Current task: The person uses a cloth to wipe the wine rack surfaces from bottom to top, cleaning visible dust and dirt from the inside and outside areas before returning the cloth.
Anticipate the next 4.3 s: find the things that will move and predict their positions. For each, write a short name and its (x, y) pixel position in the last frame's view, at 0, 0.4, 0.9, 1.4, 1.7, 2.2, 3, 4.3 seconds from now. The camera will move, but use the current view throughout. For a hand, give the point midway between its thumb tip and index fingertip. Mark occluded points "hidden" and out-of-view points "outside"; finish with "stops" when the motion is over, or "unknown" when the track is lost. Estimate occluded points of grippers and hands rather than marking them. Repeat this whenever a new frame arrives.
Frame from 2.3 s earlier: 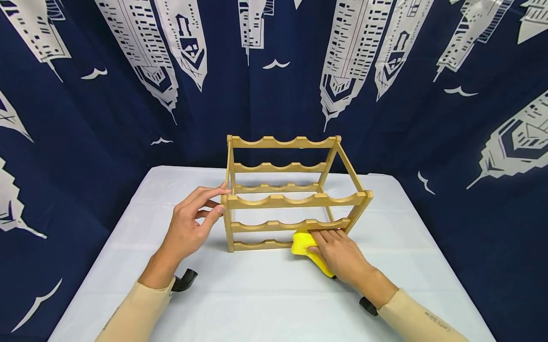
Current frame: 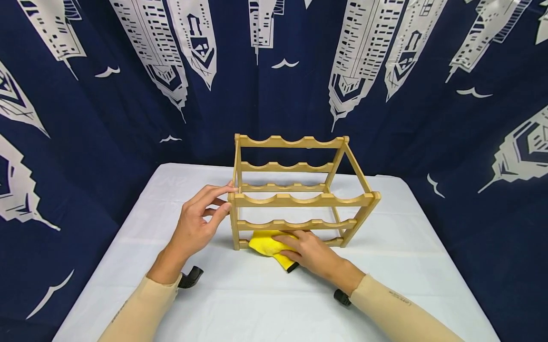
yellow cleaning cloth: (271, 248) (291, 248) (323, 249) (304, 249) (282, 251) (256, 252) (265, 250) (233, 235)
right hand: (282, 246) (301, 248) (332, 246) (313, 251) (289, 252) (265, 254) (277, 252) (243, 239)

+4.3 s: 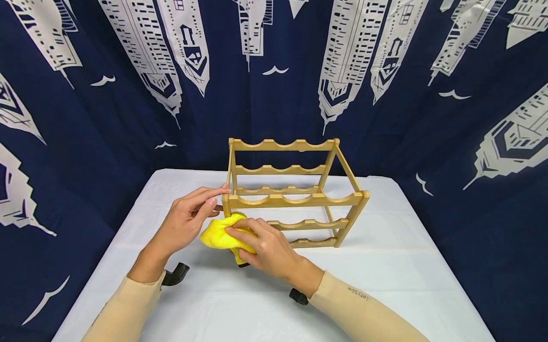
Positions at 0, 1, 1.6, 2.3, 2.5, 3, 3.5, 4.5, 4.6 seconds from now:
yellow cleaning cloth: (227, 236) (229, 258) (229, 225) (227, 244) (237, 255) (263, 253) (371, 221) (342, 246) (348, 238)
right hand: (237, 239) (239, 259) (239, 226) (237, 248) (249, 257) (275, 254) (381, 225) (350, 244) (357, 238)

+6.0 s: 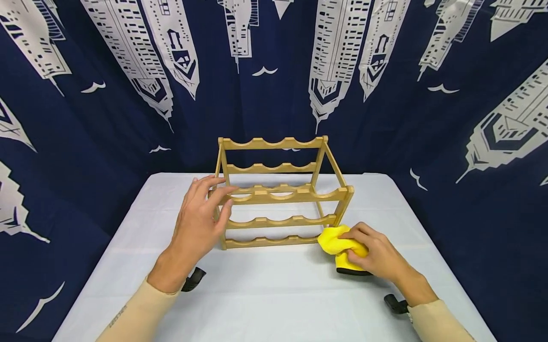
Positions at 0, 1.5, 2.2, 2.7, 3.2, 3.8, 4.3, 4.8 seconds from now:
yellow cleaning cloth: (344, 248) (374, 238) (371, 233) (363, 230) (357, 228) (346, 229) (317, 230) (287, 228)
wooden wine rack: (277, 192) (275, 193) (269, 195) (265, 193) (270, 188) (275, 188) stops
left hand: (240, 195) (359, 190) (346, 198) (325, 208) (299, 215) (280, 215) (288, 218) (278, 209)
right hand: (350, 246) (384, 236) (382, 232) (373, 229) (367, 228) (359, 228) (330, 229) (302, 228)

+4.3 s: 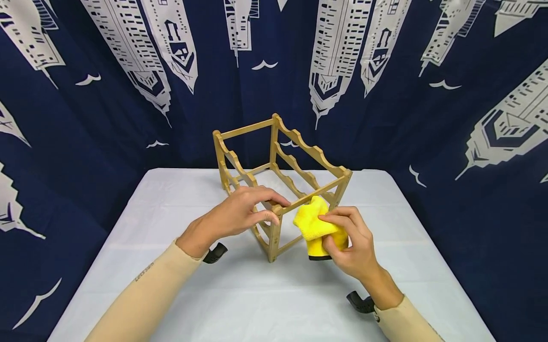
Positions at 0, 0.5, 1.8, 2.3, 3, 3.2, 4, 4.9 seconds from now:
yellow cleaning cloth: (318, 227) (288, 225) (279, 262) (280, 256) (282, 235) (282, 234) (278, 253) (277, 260)
left hand: (288, 215) (279, 206) stops
right hand: (331, 227) (303, 225) (287, 265) (288, 259) (291, 225) (291, 222) (283, 252) (281, 259)

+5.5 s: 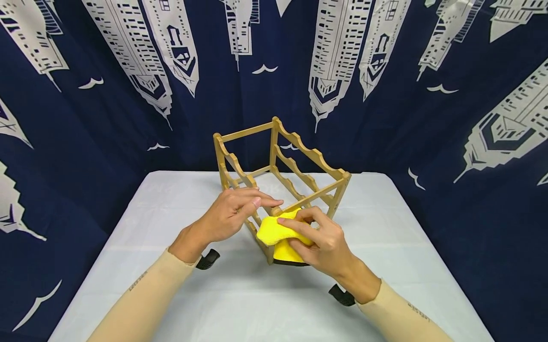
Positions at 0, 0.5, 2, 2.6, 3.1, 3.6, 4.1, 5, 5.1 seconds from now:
yellow cleaning cloth: (283, 236) (297, 235) (322, 230) (299, 215) (267, 215) (266, 219) (286, 219) (322, 220) (319, 219)
wooden wine rack: (277, 187) (277, 187) (286, 190) (289, 192) stops
left hand: (275, 202) (277, 206) (269, 216) (262, 215) (255, 212) stops
right hand: (292, 226) (306, 224) (331, 223) (307, 212) (276, 210) (262, 216) (282, 218) (330, 218) (327, 218)

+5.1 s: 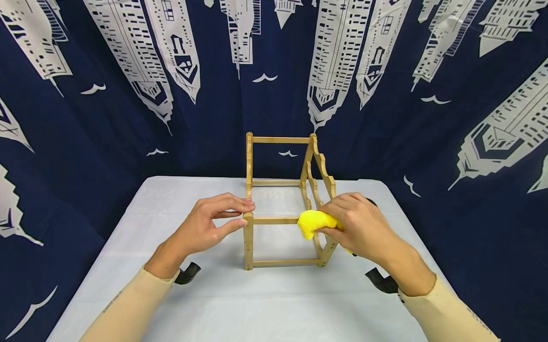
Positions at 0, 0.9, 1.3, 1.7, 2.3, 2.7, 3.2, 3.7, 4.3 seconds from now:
yellow cleaning cloth: (319, 224) (267, 225) (268, 224) (293, 224) (309, 224) (267, 224) (292, 231) (278, 256) (267, 262)
right hand: (326, 223) (268, 225) (271, 225) (296, 225) (311, 225) (271, 225) (283, 240) (277, 260) (263, 264)

